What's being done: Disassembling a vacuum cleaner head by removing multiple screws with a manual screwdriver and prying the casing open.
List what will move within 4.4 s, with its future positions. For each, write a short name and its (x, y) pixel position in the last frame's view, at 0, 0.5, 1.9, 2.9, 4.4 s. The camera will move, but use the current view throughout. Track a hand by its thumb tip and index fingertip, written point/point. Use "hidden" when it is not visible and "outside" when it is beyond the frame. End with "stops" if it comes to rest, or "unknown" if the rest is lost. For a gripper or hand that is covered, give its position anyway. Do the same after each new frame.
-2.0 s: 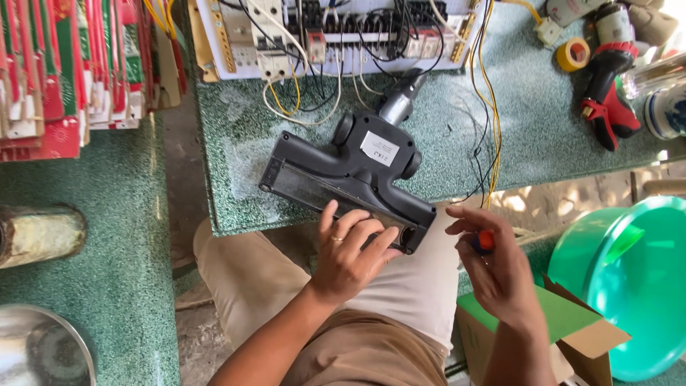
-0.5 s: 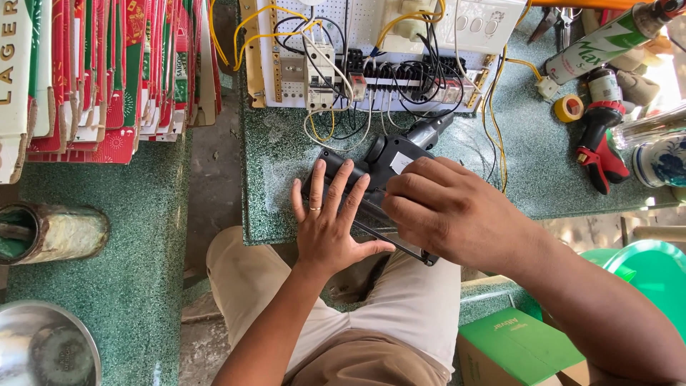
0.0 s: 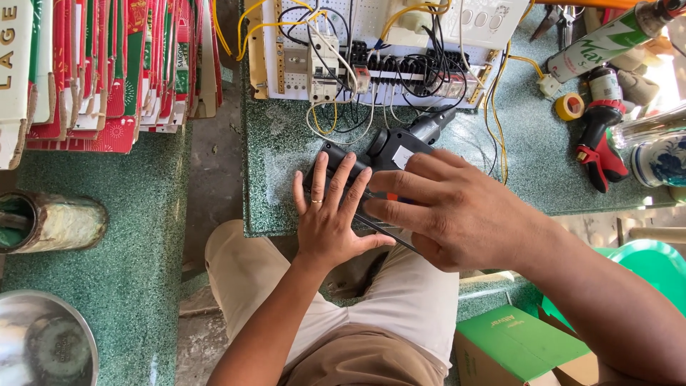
dark grey vacuum cleaner head: (381, 180) (385, 182) (382, 192) (384, 198) (384, 190)
orange and blue screwdriver: (390, 197) hidden (368, 160) hidden hidden
left hand: (400, 243)/(369, 169) (400, 243)/(369, 170) (346, 190)/(295, 158) (339, 190)/(292, 154) (331, 190)/(303, 156)
right hand: (398, 217)/(368, 209) (407, 194)/(402, 192) (348, 151)/(347, 150) (316, 179)/(313, 163) (322, 175)/(312, 148)

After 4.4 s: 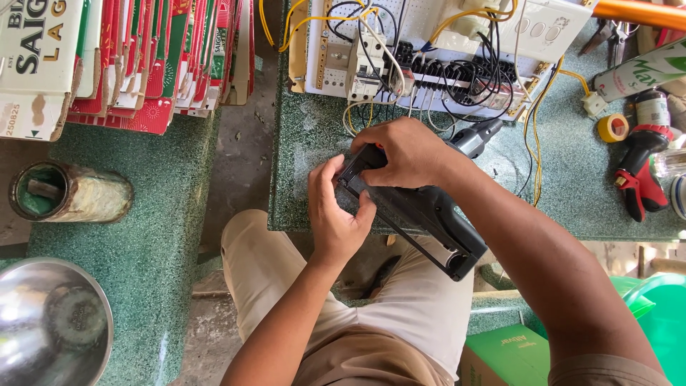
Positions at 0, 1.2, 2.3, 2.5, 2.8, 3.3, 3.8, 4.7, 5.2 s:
dark grey vacuum cleaner head: (418, 198) (435, 197) (485, 200) (492, 201) (502, 202) (467, 199) (437, 201) (437, 198) (423, 193)
orange and blue screwdriver: hidden (486, 281) (539, 271) (542, 268) (543, 265) (521, 282) (495, 277) (482, 276) (472, 276)
left hand: (363, 192)/(339, 155) (371, 195)/(354, 169) (496, 259)/(497, 257) (505, 257)/(503, 255) (518, 258)/(513, 256) (488, 271)/(480, 264) (456, 270)/(449, 266) (470, 267)/(468, 259) (457, 288)/(449, 260)
right hand: (356, 177)/(347, 148) (445, 285)/(492, 234) (509, 278)/(546, 208) (508, 273)/(549, 209) (506, 273)/(547, 209) (489, 287)/(513, 222) (474, 273)/(483, 231) (464, 271)/(472, 232) (453, 272)/(466, 233)

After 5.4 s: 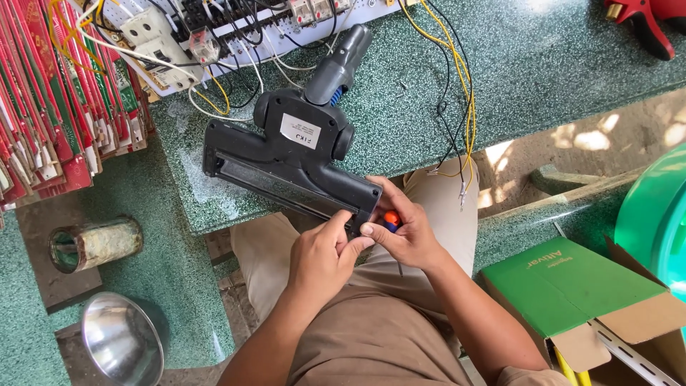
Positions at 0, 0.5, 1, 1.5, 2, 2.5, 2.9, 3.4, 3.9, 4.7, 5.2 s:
dark grey vacuum cleaner head: (295, 155) (293, 157) (301, 159) (301, 148) (295, 148) (283, 146) (287, 147) (285, 145) (282, 145) (263, 152) (219, 167)
orange and blue screwdriver: (392, 225) (392, 218) (384, 233) (385, 220) (416, 155) (361, 123) (337, 114) (342, 121) (345, 126) (325, 139) (298, 141)
left hand: (365, 239)/(353, 209) (367, 231)/(356, 210) (302, 205)/(303, 212) (343, 170)/(288, 74) (337, 163)/(286, 83) (319, 167)/(294, 110) (321, 176)/(280, 133) (325, 165)/(276, 124) (328, 169)/(282, 116) (313, 189)/(239, 178) (268, 202)/(211, 204)
right hand: (365, 226)/(370, 178) (369, 220)/(370, 174) (353, 239)/(365, 189) (347, 233)/(353, 185) (399, 149)/(383, 120) (332, 118)/(314, 63) (305, 91)/(312, 65) (305, 83)/(316, 62) (314, 80)/(317, 42) (279, 175)/(283, 60) (215, 199)/(148, 145)

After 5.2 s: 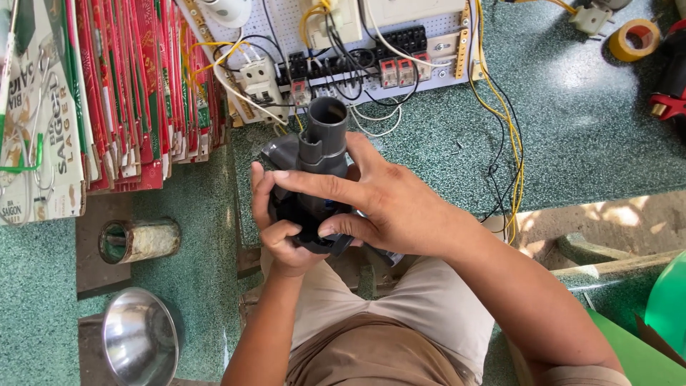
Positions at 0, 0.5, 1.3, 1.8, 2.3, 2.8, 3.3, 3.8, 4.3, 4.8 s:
dark grey vacuum cleaner head: (316, 198) (314, 198) (309, 196) (314, 194) (314, 195) (301, 209) (313, 219) (316, 215) (326, 201) (327, 188)
orange and blue screwdriver: (389, 188) (367, 186) (368, 184) (373, 180) (373, 178) (410, 227) (440, 268) (423, 259) (426, 224) (430, 207)
left hand: (340, 233)/(292, 227) (335, 231)/(298, 223) (327, 233)/(295, 227) (326, 234)/(297, 233) (319, 240)/(298, 236) (342, 263)/(290, 242) (337, 265)/(272, 216) (325, 271)/(260, 225) (351, 248)/(284, 202) (357, 236)/(294, 184)
right hand: (319, 226)/(286, 177) (335, 216)/(321, 138) (349, 211)/(341, 129) (352, 211)/(348, 126) (349, 212)/(343, 131) (318, 238)/(290, 193) (400, 261)/(412, 229) (378, 255)/(404, 211) (393, 228)/(405, 175) (396, 208)/(408, 153)

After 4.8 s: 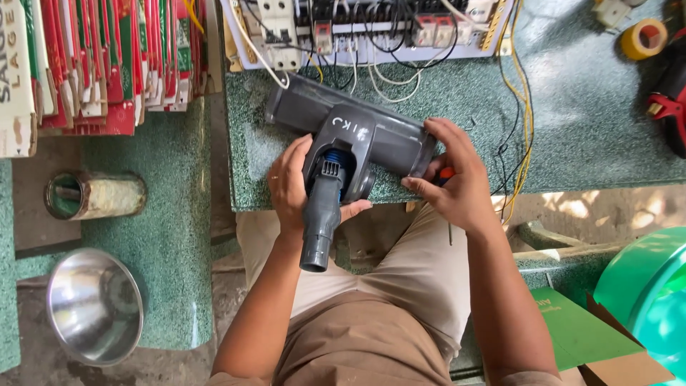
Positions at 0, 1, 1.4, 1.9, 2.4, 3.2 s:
dark grey vacuum cleaner head: (341, 150) (363, 143) (371, 138) (381, 134) (380, 133) (372, 138)
orange and blue screwdriver: (445, 180) (447, 194) (445, 204) (422, 212) (397, 221) hidden
left hand: (370, 204)/(308, 141) (378, 179)/(344, 132) (384, 177)/(360, 136) (338, 176)/(310, 96) (327, 165)/(313, 100) (328, 163)/(310, 102)
right hand: (407, 180)/(430, 122) (432, 148)/(455, 112) (416, 194)/(433, 149) (376, 203)/(411, 163) (399, 200)/(417, 163) (385, 226)/(415, 162)

